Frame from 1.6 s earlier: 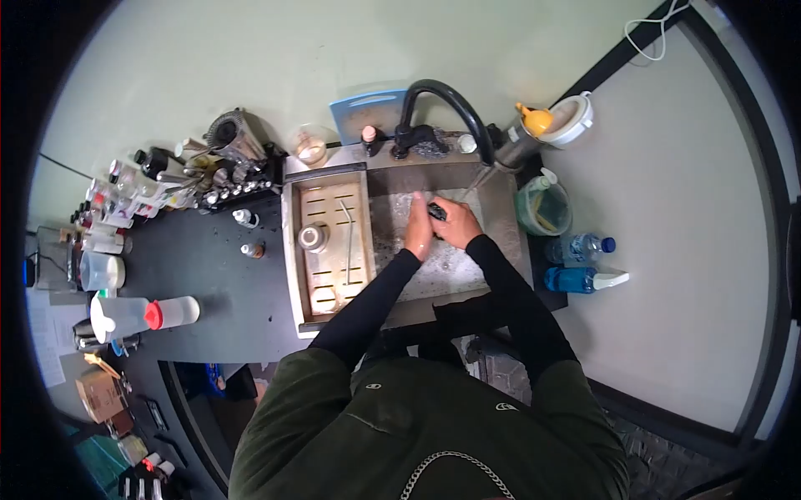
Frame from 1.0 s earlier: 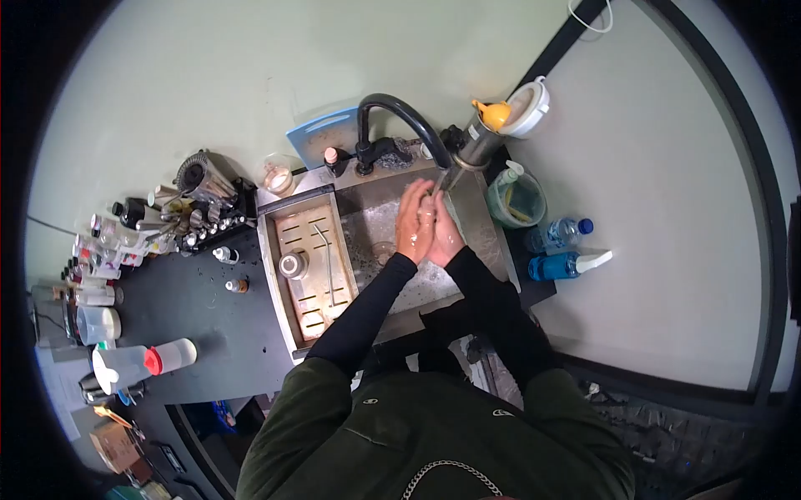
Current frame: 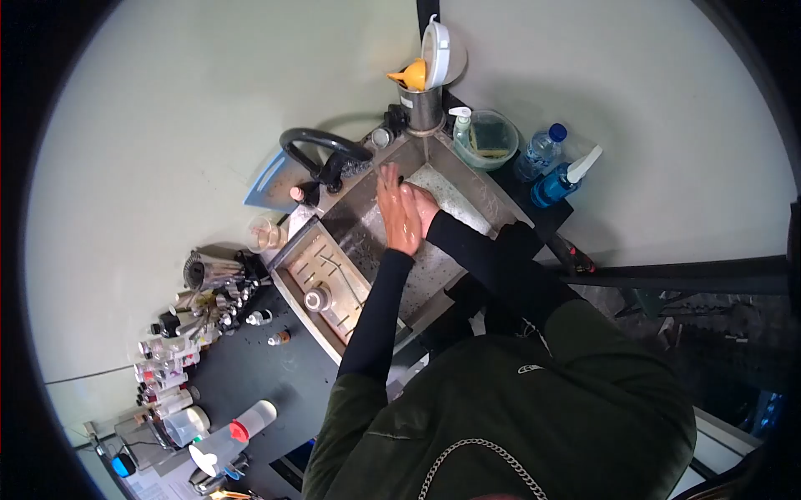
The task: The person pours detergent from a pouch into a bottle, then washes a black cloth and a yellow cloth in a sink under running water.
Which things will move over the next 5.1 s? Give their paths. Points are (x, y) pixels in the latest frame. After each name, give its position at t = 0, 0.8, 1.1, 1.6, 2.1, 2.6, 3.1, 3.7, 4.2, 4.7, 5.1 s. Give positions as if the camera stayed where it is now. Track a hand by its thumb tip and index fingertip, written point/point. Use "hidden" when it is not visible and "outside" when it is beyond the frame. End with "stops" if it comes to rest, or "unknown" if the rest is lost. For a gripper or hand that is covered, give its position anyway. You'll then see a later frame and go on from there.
dark grey and yellow two-sided cloth: (403, 185) (404, 183) (400, 206) (399, 215) (390, 202) (388, 185) (385, 188) (382, 192) (372, 181) (391, 188) (398, 196)
left hand: (407, 188)/(397, 167) (356, 190)/(384, 175) (414, 222)/(380, 158) (391, 214)/(388, 191) (387, 202)/(381, 201) (382, 189)/(362, 169) (396, 231)/(409, 200) (388, 204)/(382, 190) (365, 182)/(340, 169) (411, 193)/(361, 173) (396, 213)/(400, 165)
right hand: (402, 178)/(387, 183) (393, 177)/(387, 175) (397, 188)/(386, 206) (386, 225)/(390, 222) (393, 209)/(389, 187) (377, 188)/(376, 173) (387, 192)/(385, 182) (390, 195)/(386, 183) (384, 181)/(379, 182) (396, 172)/(371, 178) (395, 214)/(393, 216)

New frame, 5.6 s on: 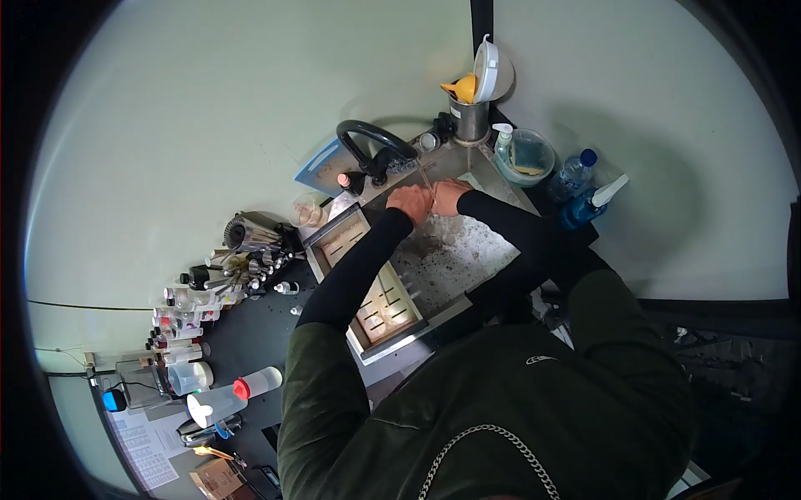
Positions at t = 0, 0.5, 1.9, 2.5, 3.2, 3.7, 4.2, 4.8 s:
dark grey and yellow two-sided cloth: (431, 199) (431, 188) hidden (438, 195) (432, 199) (435, 204) (431, 218) (425, 195)
right hand: (432, 208)/(437, 200) (434, 197)/(428, 179) unknown

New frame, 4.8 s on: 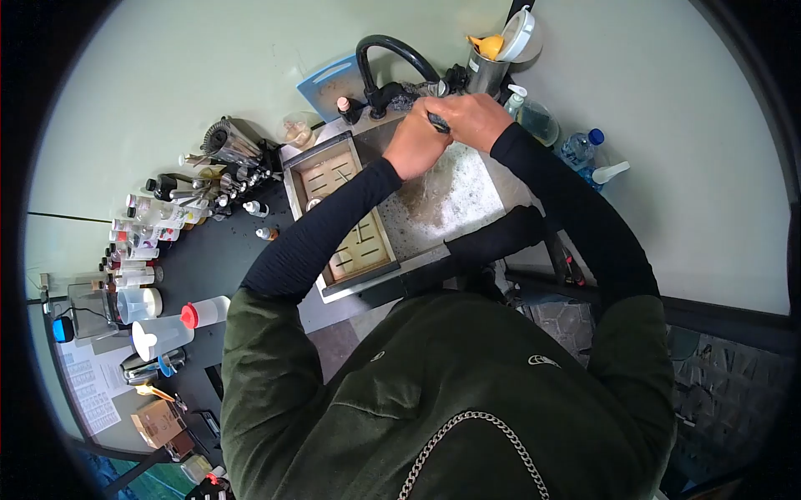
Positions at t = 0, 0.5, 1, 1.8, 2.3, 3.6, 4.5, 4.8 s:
dark grey and yellow two-sided cloth: (437, 122) (437, 110) (432, 103) (436, 172) (434, 175) (443, 204) (484, 334) (464, 388)
left hand: (453, 132)/(440, 108) (457, 123)/(439, 94) (453, 117)/(435, 87) (430, 194)/(438, 155) (424, 181)/(423, 169) (432, 214)/(431, 193) (468, 341)/(468, 326) (419, 400)/(446, 372)
right hand: (447, 120)/(429, 104) (447, 112)/(430, 92) (442, 104)/(424, 84) (444, 196)/(448, 197) (431, 188)/(431, 172) (454, 211)/(448, 196) (505, 320)/(497, 302) (489, 367)/(480, 353)

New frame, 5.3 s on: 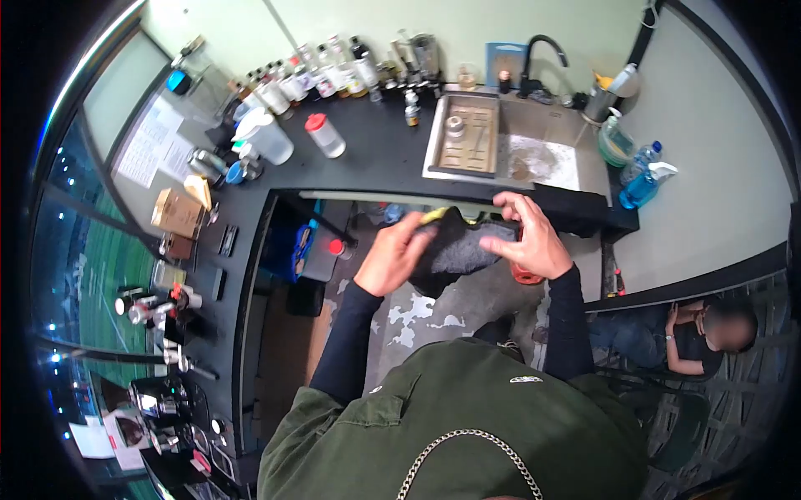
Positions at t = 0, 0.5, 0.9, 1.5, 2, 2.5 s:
dark grey and yellow two-sided cloth: (453, 250) (323, 338) (297, 316) (378, 260) (469, 220) (500, 181)
left hand: (429, 236)/(431, 225) (294, 339)/(288, 330) (253, 325)/(247, 314) (330, 238)/(375, 217) (445, 205)/(457, 202) (464, 179)/(461, 174)
right hand: (485, 240)/(500, 208) (348, 297)/(352, 288) (337, 273)/(344, 266) (424, 210)/(392, 207) (509, 215)/(498, 213) (530, 176)/(533, 176)

